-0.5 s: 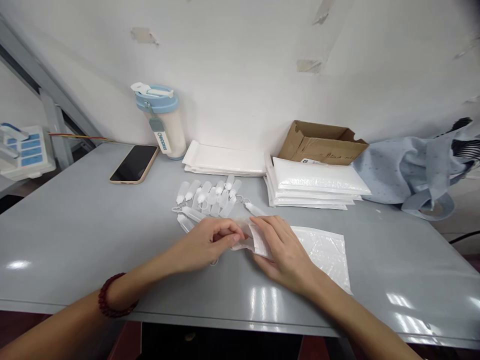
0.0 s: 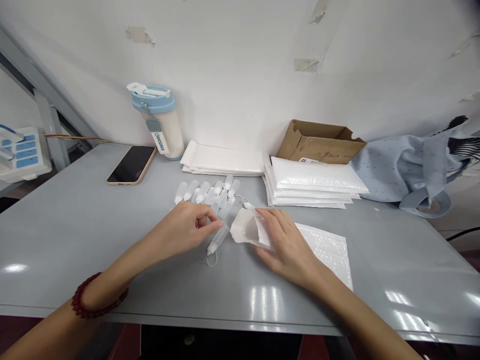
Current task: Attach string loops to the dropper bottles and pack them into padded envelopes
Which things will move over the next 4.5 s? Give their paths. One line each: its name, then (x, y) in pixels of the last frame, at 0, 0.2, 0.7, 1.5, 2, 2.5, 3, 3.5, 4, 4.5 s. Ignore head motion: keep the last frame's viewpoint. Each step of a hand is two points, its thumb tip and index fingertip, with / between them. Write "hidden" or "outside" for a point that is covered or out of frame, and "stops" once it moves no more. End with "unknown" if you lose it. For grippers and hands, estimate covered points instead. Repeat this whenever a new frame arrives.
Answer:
white padded envelope: (301, 249) (299, 248) (295, 248) (295, 256) (292, 256) (295, 252) (270, 249) (270, 242) (279, 245) (286, 246)
small translucent dropper bottle: (218, 239) (220, 234) (222, 229) hidden hidden hidden hidden hidden hidden hidden
left hand: (224, 223)/(215, 233) (220, 240)/(205, 249) (223, 236)/(216, 234) (239, 240)/(248, 237) (239, 243)/(243, 257) (238, 241)/(247, 250) (240, 249)/(223, 276) (231, 243)/(209, 261) (228, 235)/(215, 253) (231, 250)/(228, 262)
right hand: (257, 243)/(253, 213) (256, 242)/(254, 208) (254, 243)/(252, 211) (246, 260)/(241, 224) (245, 261)/(240, 225) (254, 259)/(246, 223) (277, 266)/(269, 222) (253, 284)/(252, 220) (240, 260)/(234, 250) (250, 268)/(237, 241)

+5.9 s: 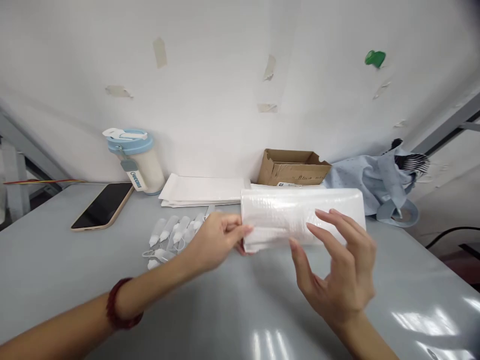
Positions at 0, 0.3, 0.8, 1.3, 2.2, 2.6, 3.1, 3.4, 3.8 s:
white padded envelope: (302, 216) (299, 194) stops
white padded envelope: (204, 188) (204, 188) (204, 188) (204, 188) (205, 187) (201, 182) (217, 240) (233, 293) (248, 296)
left hand: (255, 228)/(250, 247) (270, 198)/(262, 207) (266, 195)/(261, 208) (236, 194)/(228, 203) (213, 195)/(212, 198) (202, 189)/(206, 193) (199, 245)/(213, 244) (234, 333)/(248, 312) (240, 331)/(244, 299)
right hand: (296, 240)/(306, 229) (288, 223)/(297, 206) (314, 213)/(305, 196) (310, 214)/(306, 202) (284, 225)/(280, 219) (282, 225)/(280, 218) (309, 216)/(296, 215) (259, 288)/(250, 251) (262, 255)/(255, 264)

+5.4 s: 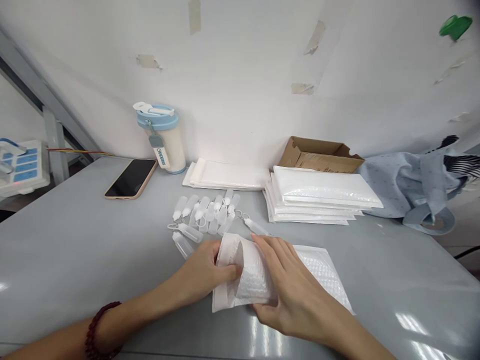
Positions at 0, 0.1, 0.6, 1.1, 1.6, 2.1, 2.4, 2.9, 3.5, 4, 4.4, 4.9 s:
white padded envelope: (281, 274) (281, 275) (285, 270) (283, 270) (283, 272) (281, 271) (281, 270) (280, 268) (280, 272) (275, 282) (279, 282) (291, 272)
small translucent dropper bottle: (183, 245) (183, 245) (185, 248) (188, 252) (207, 254) (232, 265) (238, 268) (238, 267) hidden hidden hidden hidden
small translucent dropper bottle: (191, 233) (191, 233) (191, 233) (191, 233) (191, 233) (191, 233) (191, 233) (200, 242) (198, 268) hidden hidden hidden
right hand: (265, 296)/(249, 241) (266, 293)/(250, 240) (273, 288)/(252, 245) (266, 286)/(249, 244) (261, 291)/(247, 244) (258, 291)/(245, 248) (259, 286)/(246, 246) (258, 285)/(246, 244) (255, 287)/(244, 245) (250, 302)/(237, 252) (249, 297)/(239, 250) (268, 284)/(251, 244)

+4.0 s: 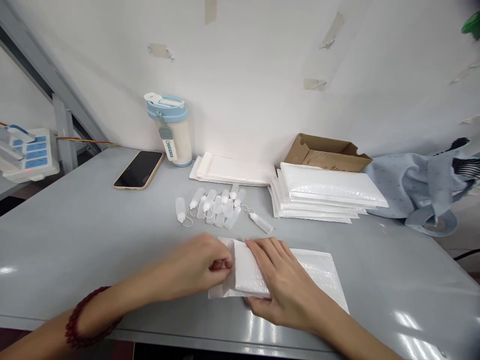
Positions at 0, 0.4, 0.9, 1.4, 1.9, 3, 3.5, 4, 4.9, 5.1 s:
white padded envelope: (281, 274) (286, 273) (301, 266) (311, 269) (307, 259) (300, 265) (299, 263) (304, 272) (316, 278) (315, 278)
small translucent dropper bottle: (261, 223) (261, 223) (261, 223) (263, 220) (245, 241) hidden hidden hidden hidden hidden
left hand: (220, 268)/(212, 277) (234, 277)/(229, 286) (237, 214)/(243, 218) (251, 207)/(248, 215) (227, 228)/(229, 237) (244, 243)/(247, 251) (241, 248)/(226, 265) (241, 250)/(228, 263) (253, 264)/(252, 274) unknown
right hand: (256, 291)/(244, 244) (256, 287)/(246, 242) (274, 275)/(257, 237) (276, 277)/(260, 239) (278, 265)/(263, 232) (270, 274)/(255, 237) (262, 261)/(264, 231) (252, 264)/(251, 255) (246, 281)/(253, 246) (255, 273)/(252, 252)

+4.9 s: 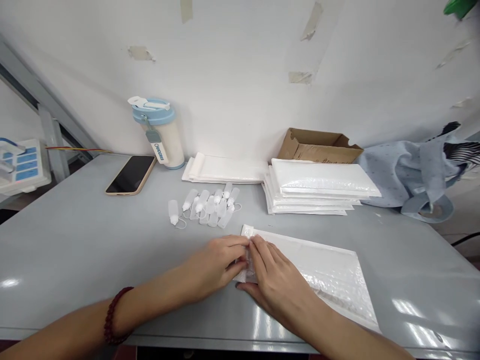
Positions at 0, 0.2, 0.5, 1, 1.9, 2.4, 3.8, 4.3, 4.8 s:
white padded envelope: (305, 272) (305, 272) (304, 270) (303, 268) (348, 173) (336, 170) (330, 170) stops
white padded envelope: (227, 167) (227, 167) (227, 167) (227, 167) (227, 167) (227, 167) (227, 167) (237, 165) (230, 156)
right hand: (241, 279)/(246, 244) (249, 271)/(246, 250) (252, 274)/(243, 265) (253, 277)/(243, 271) (296, 262)/(283, 259) (289, 257)/(286, 251) (278, 248)/(273, 241) (276, 248)/(272, 243) (277, 248)/(269, 244)

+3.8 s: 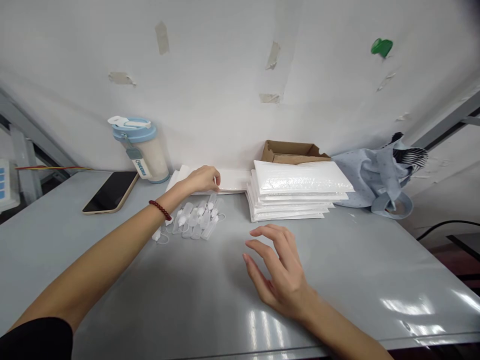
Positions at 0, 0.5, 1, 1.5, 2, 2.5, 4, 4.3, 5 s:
white padded envelope: (216, 178) (215, 178) (204, 171) (197, 248) (222, 276) (232, 299) (225, 265) (229, 263) (228, 261)
small translucent dropper bottle: (154, 226) (154, 226) (154, 226) (154, 226) (154, 226) (154, 226) (154, 226) (154, 226) (157, 207)
left hand: (220, 191)/(217, 187) (216, 187)/(220, 185) (210, 175)/(218, 179) (212, 265)/(214, 269) (204, 237)/(205, 242) (209, 265)/(211, 266) (218, 257)/(208, 266) (204, 232)/(189, 249) (163, 210)/(163, 203)
right hand: (254, 254)/(248, 248) (253, 255)/(247, 250) (252, 255)/(245, 251) (262, 241)/(260, 219) (239, 300)/(231, 239) (236, 325)/(226, 246) (240, 271)/(227, 237) (245, 264)/(230, 237) (246, 263)/(231, 234)

